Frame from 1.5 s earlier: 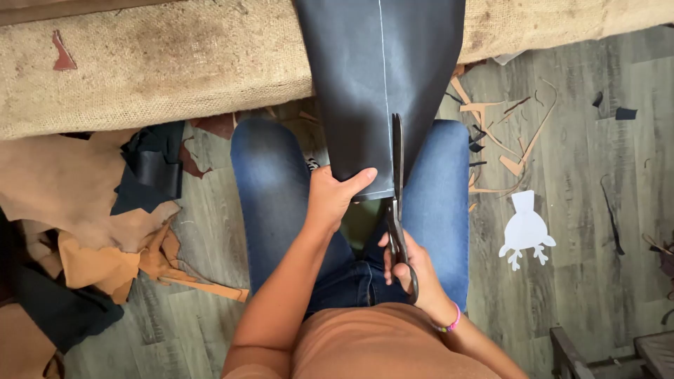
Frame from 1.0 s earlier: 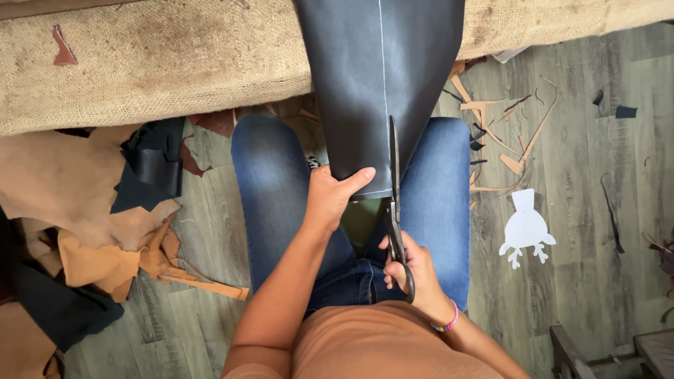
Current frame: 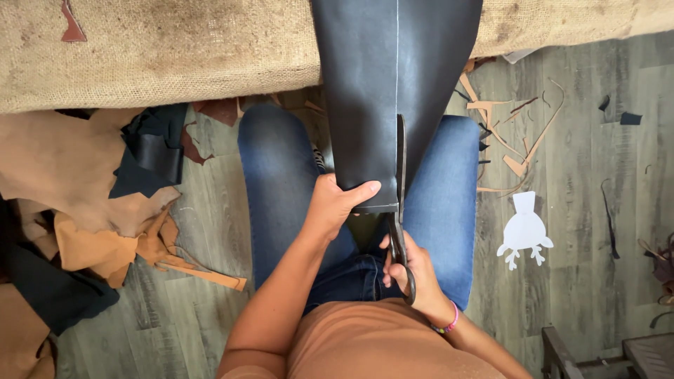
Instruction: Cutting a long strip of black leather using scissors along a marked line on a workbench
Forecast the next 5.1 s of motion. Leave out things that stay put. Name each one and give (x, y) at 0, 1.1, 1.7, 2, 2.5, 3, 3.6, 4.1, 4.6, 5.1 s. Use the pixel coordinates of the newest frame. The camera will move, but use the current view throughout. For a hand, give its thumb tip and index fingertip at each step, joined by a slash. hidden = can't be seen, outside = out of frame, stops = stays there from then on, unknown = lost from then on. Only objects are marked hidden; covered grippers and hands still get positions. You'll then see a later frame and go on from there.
black leather sheet with marked line: (389, 84) (380, 92) (376, 96) (375, 97) (375, 98) (374, 102) (372, 101) (372, 107) (371, 108) (376, 99)
large metal scissors with black handles: (399, 214) (394, 209) (393, 202) (391, 203) (392, 202) (391, 197) (390, 192) stops
left hand: (379, 182)/(366, 187) (371, 199)/(361, 203) (367, 206)/(358, 211) (367, 208)/(358, 213) (366, 209)/(357, 212) (367, 217)/(358, 219) (366, 218)/(356, 221) (367, 224)/(357, 227) (366, 225)/(357, 226) (351, 160)/(345, 169)
right hand: (392, 275)/(382, 248) (386, 271)/(377, 246) (393, 263)/(368, 230) (387, 266)/(371, 238) (390, 265)/(367, 235) (389, 262)/(370, 233) (397, 258)/(366, 221) (386, 251)/(375, 237) (374, 251)/(377, 239) (378, 250)/(366, 216)

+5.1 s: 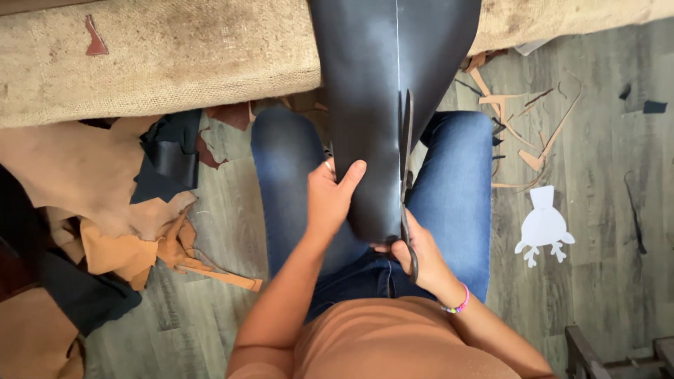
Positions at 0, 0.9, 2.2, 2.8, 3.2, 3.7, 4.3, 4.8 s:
black leather sheet with marked line: (388, 97) (380, 109) (378, 116) (376, 117) (376, 119) stops
large metal scissors with black handles: (404, 187) (398, 188) (398, 189) (396, 184) (396, 180) (396, 180) (397, 182) (395, 173)
left hand: (364, 158)/(358, 168) (358, 181)/(352, 193) (358, 199)/(353, 208) (358, 200)/(353, 209) (361, 203)/(355, 211) (360, 205)/(354, 214) (360, 205)/(353, 214) (360, 216)/(355, 224)
right hand: (394, 247)/(380, 214) (398, 247)/(379, 198) (391, 251)/(378, 219) (399, 244)/(377, 189) (400, 243)/(379, 190) (403, 246)/(379, 190) (391, 243)/(377, 213) (399, 228)/(373, 185)

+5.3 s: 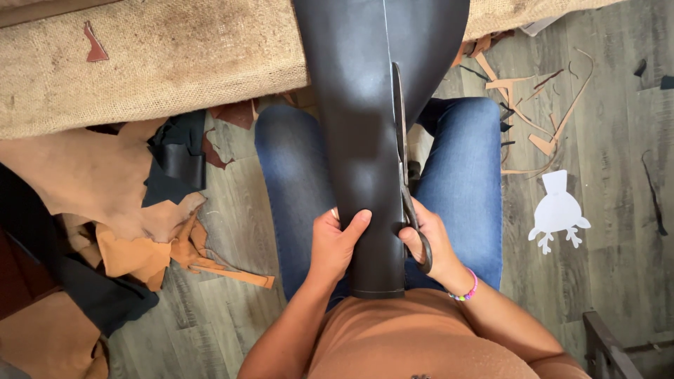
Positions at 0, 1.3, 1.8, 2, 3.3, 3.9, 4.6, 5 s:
large metal scissors with black handles: (403, 168) (403, 186) (404, 178) (402, 178) (402, 175) (403, 170) (400, 168) (400, 164)
left hand: (369, 209)/(365, 216) (367, 172)/(365, 179) (367, 182)/(365, 187) (367, 184)/(366, 190) (369, 198)/(367, 203) (368, 203)/(366, 208) stops
right hand: (400, 231)/(385, 204) (401, 249)/(378, 205) (409, 239)/(387, 183) (408, 234)/(384, 182) (402, 237)/(382, 192) (411, 227)/(384, 182) (397, 225)/(381, 198) (397, 218)/(379, 191)

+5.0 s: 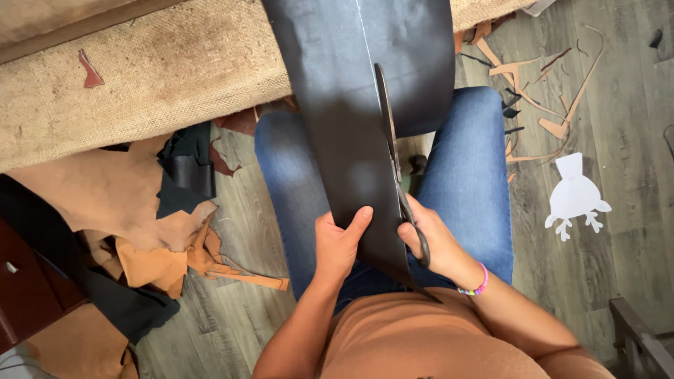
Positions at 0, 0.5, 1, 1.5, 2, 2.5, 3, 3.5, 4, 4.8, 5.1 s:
large metal scissors with black handles: (396, 165) (396, 158) (396, 157) (395, 151) (397, 152) (398, 147) (399, 148) (393, 142) (392, 143) (391, 133) (392, 132)
left hand: (370, 209)/(368, 213) (374, 212)/(372, 218) (372, 212)/(370, 219) (378, 217)/(375, 223) (376, 221)/(374, 225) (380, 234)/(380, 236) (380, 235)/(380, 237) (382, 243)/(380, 243) (379, 242)/(378, 242) (381, 248)/(380, 247) (380, 246)/(379, 248)
right hand: (396, 221)/(378, 194) (400, 218)/(380, 183) (396, 217)/(380, 191) (399, 210)/(379, 175) (399, 212)/(379, 181) (403, 208)/(381, 176) (395, 210)/(382, 193) (397, 204)/(372, 173) (388, 205)/(380, 191) (389, 194)/(377, 182) (391, 196)/(383, 184)

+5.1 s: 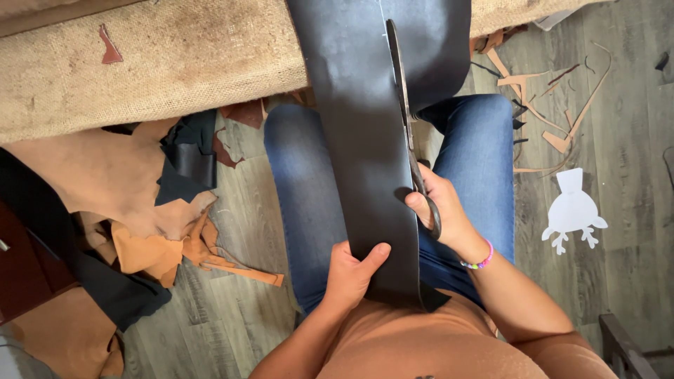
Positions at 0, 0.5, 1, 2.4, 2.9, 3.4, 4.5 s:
large metal scissors with black handles: (409, 130) (407, 118) (408, 119) (404, 107) (405, 109) (401, 105) (399, 108)
left hand: (386, 244)/(386, 246) (390, 254)/(388, 259) (390, 252)/(389, 254) (399, 274)/(392, 280) (398, 276)/(392, 279) (403, 288)/(393, 289) (406, 308)/(407, 289)
right hand: (405, 193)/(396, 181) (414, 186)/(387, 157) (411, 186)/(389, 165) (412, 174)/(383, 144) (405, 171)/(402, 171) (410, 172)/(390, 161) (406, 175)/(389, 161)

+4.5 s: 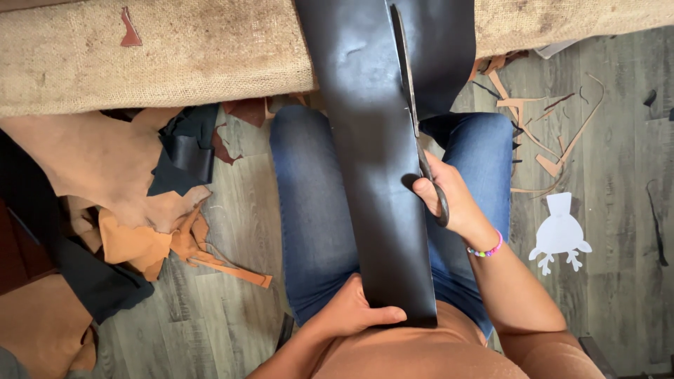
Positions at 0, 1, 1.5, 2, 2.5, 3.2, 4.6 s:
black leather sheet with marked line: (389, 122) (400, 55) (431, 39) (421, 44) (418, 59) (418, 70) (421, 77)
large metal scissors with black handles: (414, 117) (425, 159) (434, 158) (426, 132) (438, 138) stops
left hand: (405, 314)/(405, 295) (308, 105)/(341, 86) outside (371, 106)/(352, 106) (367, 126)/(364, 136) (373, 133)/(369, 149) (380, 132)/(377, 152)
right hand: (417, 182)/(398, 168) (398, 223)/(396, 197) (409, 223)/(407, 188) (401, 192)/(405, 176) (450, 195)/(418, 147) (453, 200)/(422, 144) (438, 201)/(416, 171)

